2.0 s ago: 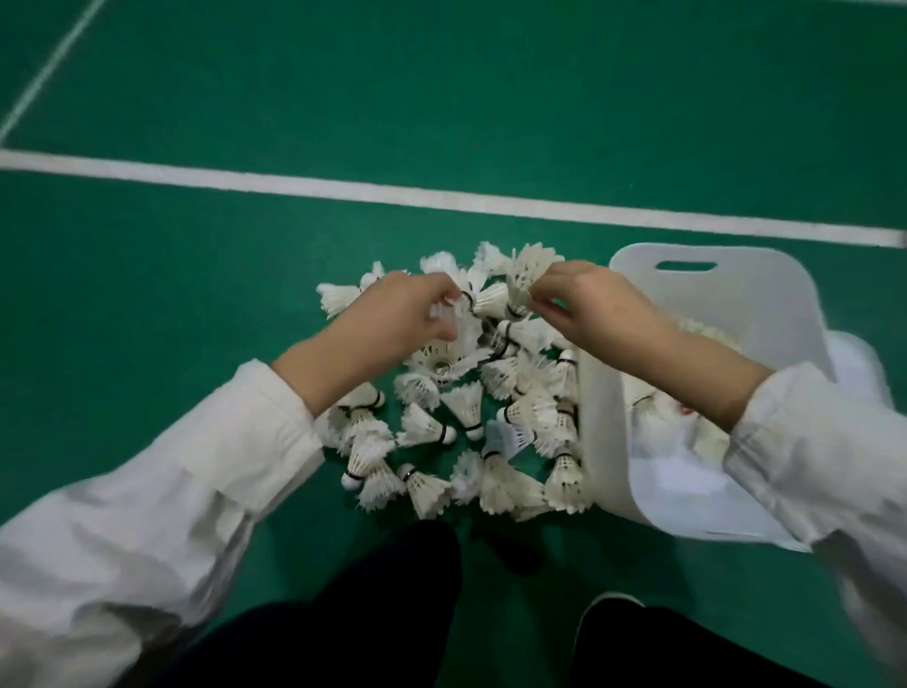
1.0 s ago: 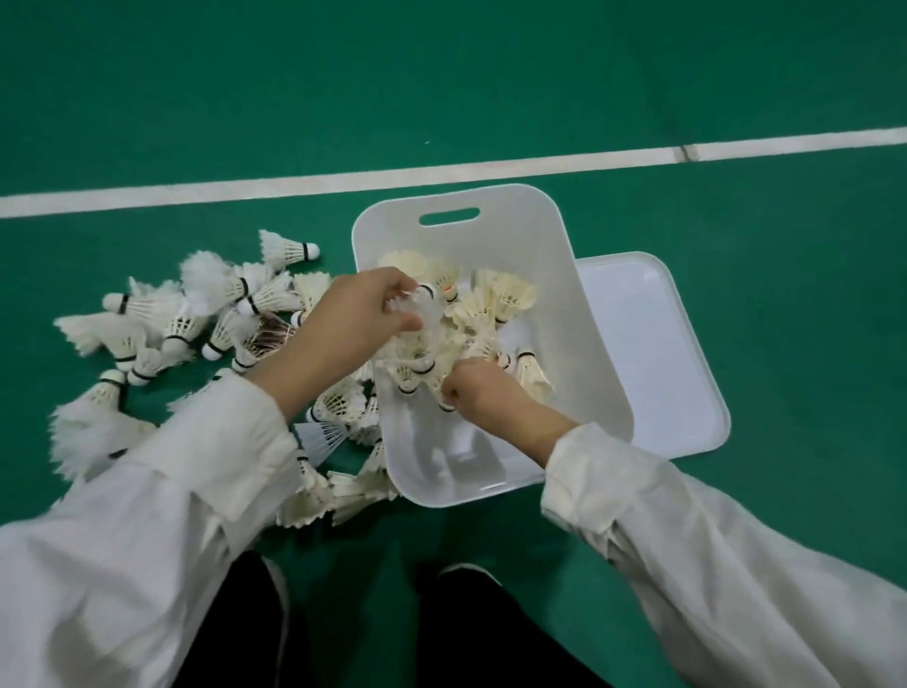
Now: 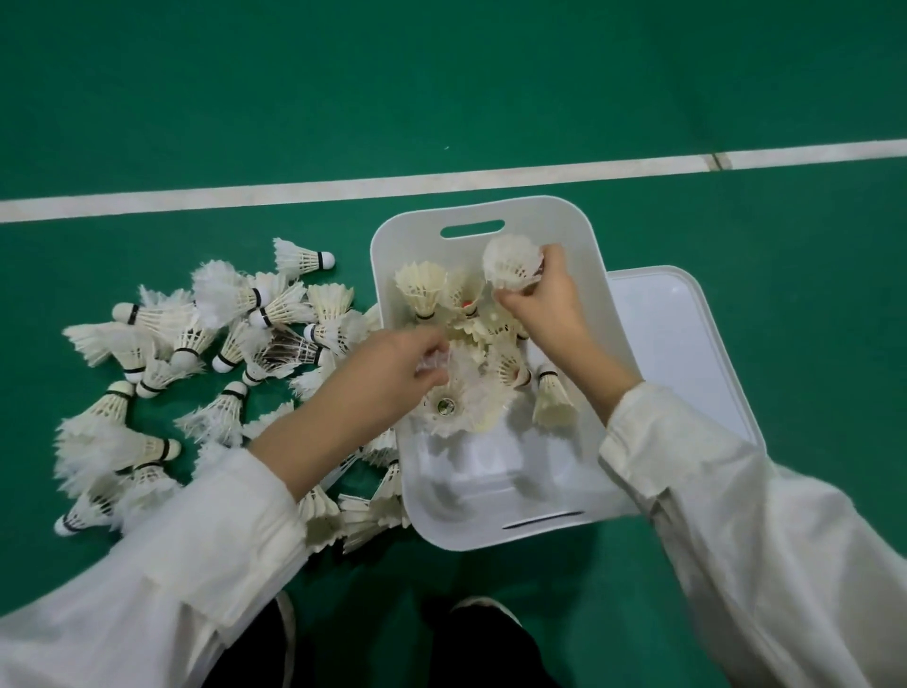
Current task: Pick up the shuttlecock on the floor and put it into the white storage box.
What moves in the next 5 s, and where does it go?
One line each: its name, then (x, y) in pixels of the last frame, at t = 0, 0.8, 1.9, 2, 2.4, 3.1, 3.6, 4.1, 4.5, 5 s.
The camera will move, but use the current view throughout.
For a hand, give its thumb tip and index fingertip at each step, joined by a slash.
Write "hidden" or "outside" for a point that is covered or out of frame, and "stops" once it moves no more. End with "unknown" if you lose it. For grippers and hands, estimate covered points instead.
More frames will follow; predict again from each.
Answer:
white feather shuttlecock: (512, 264) (490, 282) stops
white feather shuttlecock: (451, 400) (462, 395) (541, 348) (538, 348) (540, 350) stops
cream feather shuttlecock: hidden hidden hidden hidden (319, 431) (301, 427) (295, 426) (273, 397) (252, 384) (346, 256)
white feather shuttlecock: (275, 433) (275, 433) (275, 433) (275, 433) (275, 433) (275, 433) (215, 407) (218, 412) (208, 402) (250, 282)
white feather shuttlecock: hidden hidden hidden hidden hidden (192, 413) (184, 392) (175, 372) (150, 365) (186, 236)
left hand: (452, 370)/(451, 350) (462, 358)/(460, 338) (384, 270)/(377, 279) (367, 271)/(357, 281) (259, 359)/(264, 362) (248, 426)/(253, 405) (196, 403)/(198, 385) (185, 435)/(185, 409) (172, 381)/(169, 393) (204, 248)/(199, 270)
right hand: (497, 291)/(524, 257) (496, 321)/(517, 284) (558, 358)/(552, 352) (560, 344)/(551, 337) (367, 348)/(362, 341) (327, 417)/(305, 401) (295, 428)/(310, 432) (275, 404)/(291, 418) (260, 387)/(268, 390) (361, 268)/(375, 273)

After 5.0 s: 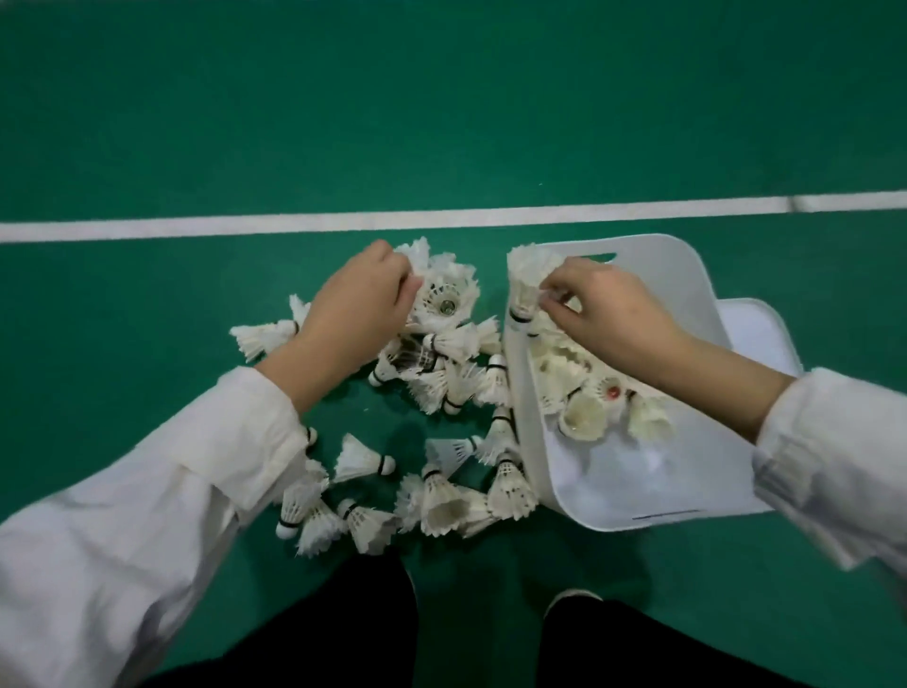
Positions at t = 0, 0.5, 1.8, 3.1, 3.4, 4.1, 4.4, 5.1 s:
cream feather shuttlecock: (529, 281) (563, 420) (561, 428) (561, 428) (561, 428) hidden hidden hidden
white feather shuttlecock: (446, 298) (628, 334) (619, 350) (640, 422) stops
white feather shuttlecock: (414, 261) (610, 288) (596, 320) (618, 347) (598, 355) (592, 363) stops
white feather shuttlecock: (363, 460) (363, 460) (363, 460) (363, 460) (363, 460) (363, 460) (363, 460) (321, 426)
left hand: (422, 270)/(407, 286) (618, 298)/(595, 311) (611, 328)/(590, 337) (626, 357)/(622, 351) (554, 344)/(541, 349) (361, 386)/(361, 390) (349, 417)/(345, 406) (327, 372)/(323, 372)
right hand: (542, 291)/(543, 295) (580, 434)/(563, 433) (632, 381)/(621, 367) (625, 366)/(622, 359) (614, 370)/(610, 379) (470, 354)/(464, 351) (411, 391)/(408, 376) (393, 360)/(397, 370)

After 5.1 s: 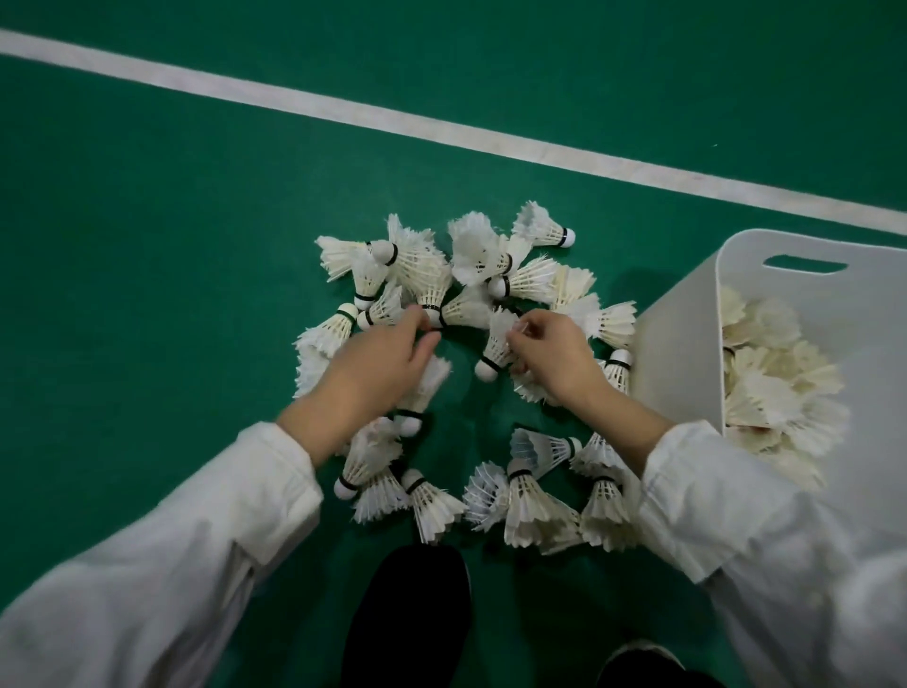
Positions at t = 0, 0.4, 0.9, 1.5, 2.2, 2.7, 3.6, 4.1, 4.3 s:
white feather shuttlecock: (497, 343) (496, 364) (573, 311) (882, 443) (675, 452) (797, 518) (797, 518) hidden hidden
white feather shuttlecock: (421, 393) (388, 369) (468, 333) (885, 403) (838, 434) (859, 422) (760, 498) (821, 532) hidden
ragged white feather shuttlecock: (383, 305) (423, 280) (502, 231) outside (845, 337) (829, 315) (803, 409) (801, 445) (820, 459)
left hand: (439, 328)/(429, 324) (391, 318)/(394, 317) (482, 273)/(487, 264) outside (831, 380)/(833, 373) (836, 365)/(834, 363) (830, 429)/(797, 417) (810, 479)/(782, 463) (856, 506)/(808, 485)
right hand: (513, 331)/(513, 343) (515, 341)/(518, 358) (570, 319)/(565, 337) (858, 443)/(837, 454) (687, 469)/(668, 462) outside (773, 530)/(758, 519) outside/(900, 471) (853, 522)/(843, 494)

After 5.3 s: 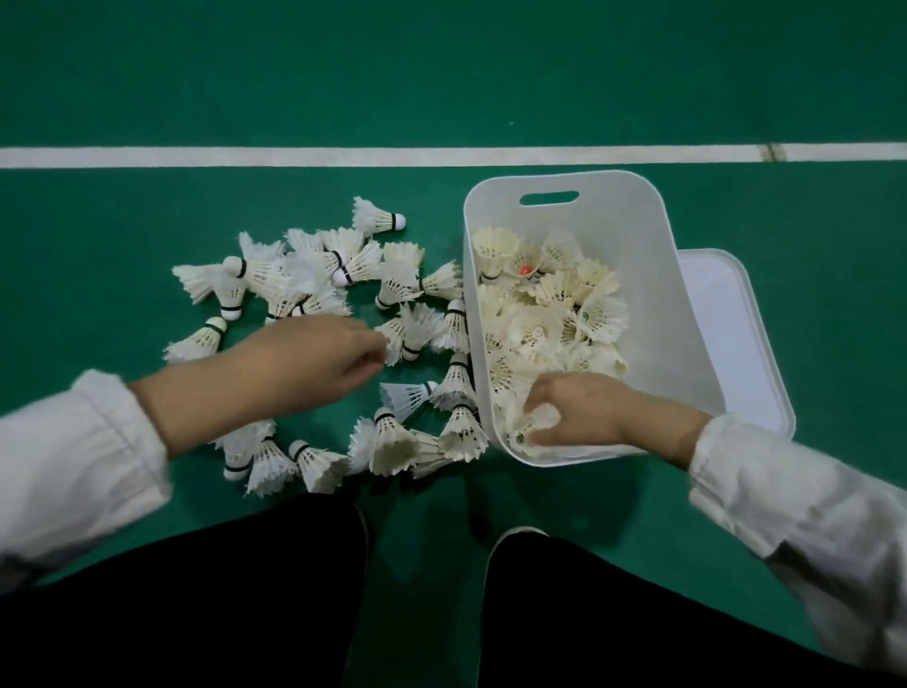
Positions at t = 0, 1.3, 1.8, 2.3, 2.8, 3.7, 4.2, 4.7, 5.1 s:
cream feather shuttlecock: (391, 444) (342, 408) (329, 390) (315, 388) (420, 224) (568, 425) (624, 418) (624, 418) hidden
cream feather shuttlecock: (319, 465) (315, 476) (247, 486) (212, 474) (340, 341) (565, 364) (586, 392) (580, 385) (556, 387)
white feather shuttlecock: (239, 449) (239, 449) (237, 434) (213, 418) (356, 262) (567, 312) (594, 353) (603, 368) (568, 416)
left hand: (386, 358)/(382, 362) (297, 474)/(298, 461) (205, 479)/(244, 432) (208, 435)/(206, 428) (360, 292)/(345, 301) (572, 323)/(565, 309) (587, 361)/(583, 355) (587, 357)/(606, 313) (555, 352)/(554, 351)
right hand: (526, 434)/(523, 411) (350, 382)/(353, 382) (350, 385)/(340, 370) (330, 400)/(334, 389) (435, 252)/(451, 251) (599, 431)/(573, 426) (607, 385)/(584, 344) (629, 380)/(638, 374) (598, 429)/(574, 423)

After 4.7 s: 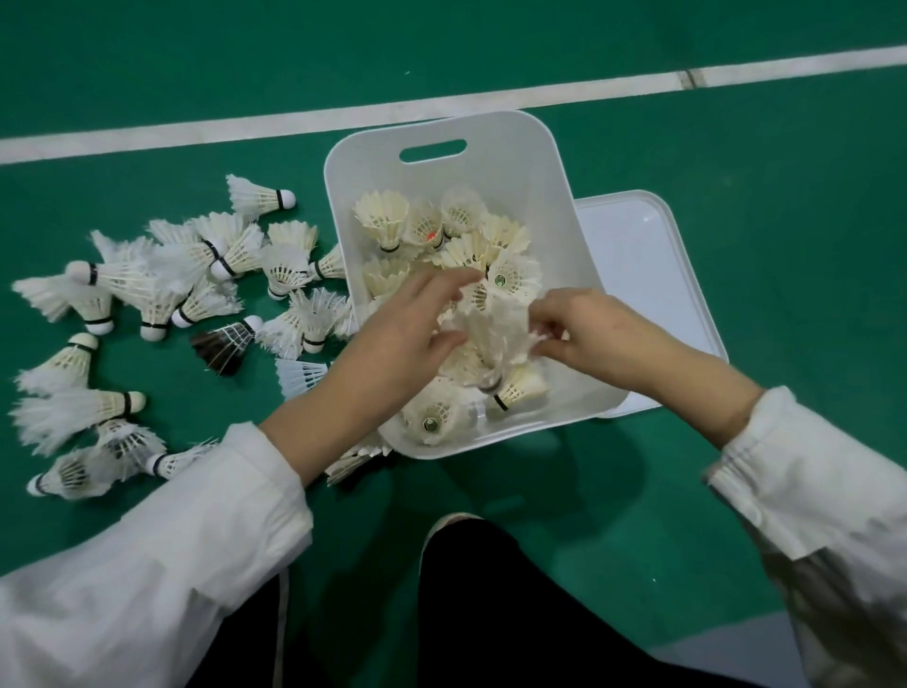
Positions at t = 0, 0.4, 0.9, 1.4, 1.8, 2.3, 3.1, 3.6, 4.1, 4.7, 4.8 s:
cream feather shuttlecock: (462, 362) (445, 367) (468, 354) (549, 341) (538, 365) (543, 363) (550, 361) stops
white feather shuttlecock: (499, 338) (482, 392) (495, 396) stops
frayed white feather shuttlecock: (286, 481) (286, 481) (286, 481) (286, 481) (286, 481) (286, 481) (264, 463) (229, 424) (212, 435) (146, 412) (123, 389)
frayed white feather shuttlecock: (180, 462) (180, 462) (180, 462) (180, 462) (180, 462) (180, 462) (181, 451) (139, 465) (44, 463) (9, 470) outside
white shuttlecock with purple band: (67, 477) (67, 477) (67, 477) (67, 477) (67, 477) (67, 477) (67, 477) (67, 477) outside (46, 488) (52, 450)
left hand: (468, 329)/(483, 276) (438, 327)/(440, 325) (459, 318)/(458, 319) (492, 319)/(483, 323) (359, 350)/(352, 352) (181, 377)/(190, 375) (168, 486)/(207, 431) (126, 461)/(119, 472) (55, 475)/outside outside outside
right hand: (529, 347)/(537, 340) (514, 402)/(491, 398) (485, 377)/(476, 362) (584, 325)/(570, 328) (548, 360)/(546, 358) (280, 362)/(287, 355) (259, 452)/(252, 447) (221, 433)/(233, 433) (210, 452)/(218, 451) (154, 431)/(162, 426) (136, 408)/(146, 401)

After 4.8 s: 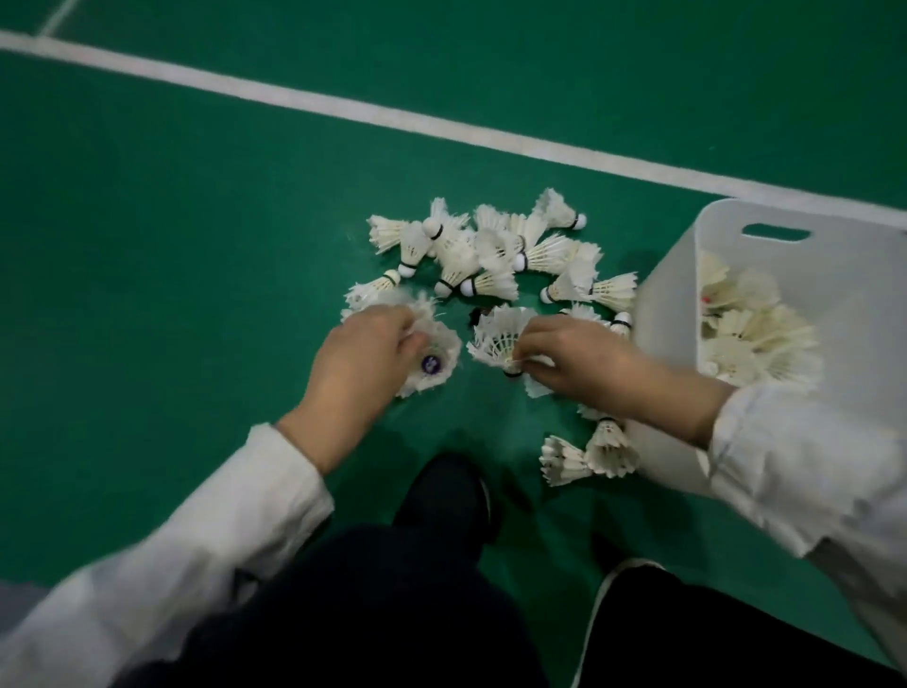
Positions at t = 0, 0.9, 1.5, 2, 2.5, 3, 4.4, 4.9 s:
frayed white feather shuttlecock: (502, 338) (705, 453) (715, 458) (715, 458) (715, 458) (715, 458) (715, 458) hidden
frayed white feather shuttlecock: (408, 315) (794, 345) (785, 390) (788, 375) (800, 396) (731, 361) hidden hidden
white shuttlecock with purple band: (429, 360) (770, 383) (783, 412) (770, 425) hidden hidden (728, 367) (728, 367)
bluish-white plastic shuttlecock: (554, 377) (554, 377) (554, 377) (554, 377) (554, 377) (554, 377) (538, 387) (409, 429)
cream feather shuttlecock: (564, 461) (564, 461) (564, 461) (564, 461) (564, 461) (564, 461) (544, 437) (493, 394)
left hand: (425, 326)/(401, 347) (791, 354)/(760, 366) (789, 389)/(758, 390) (780, 394)/(761, 386) (794, 416)/(780, 409) (672, 334)/(658, 339) (524, 382)/(519, 387) (398, 383)/(368, 362)
right hand: (515, 357)/(509, 353) (721, 464)/(703, 454) (818, 409)/(816, 399) (825, 407)/(807, 404) (792, 427)/(784, 393) (746, 379)/(724, 364) (571, 443)/(554, 428) (521, 404)/(497, 381)

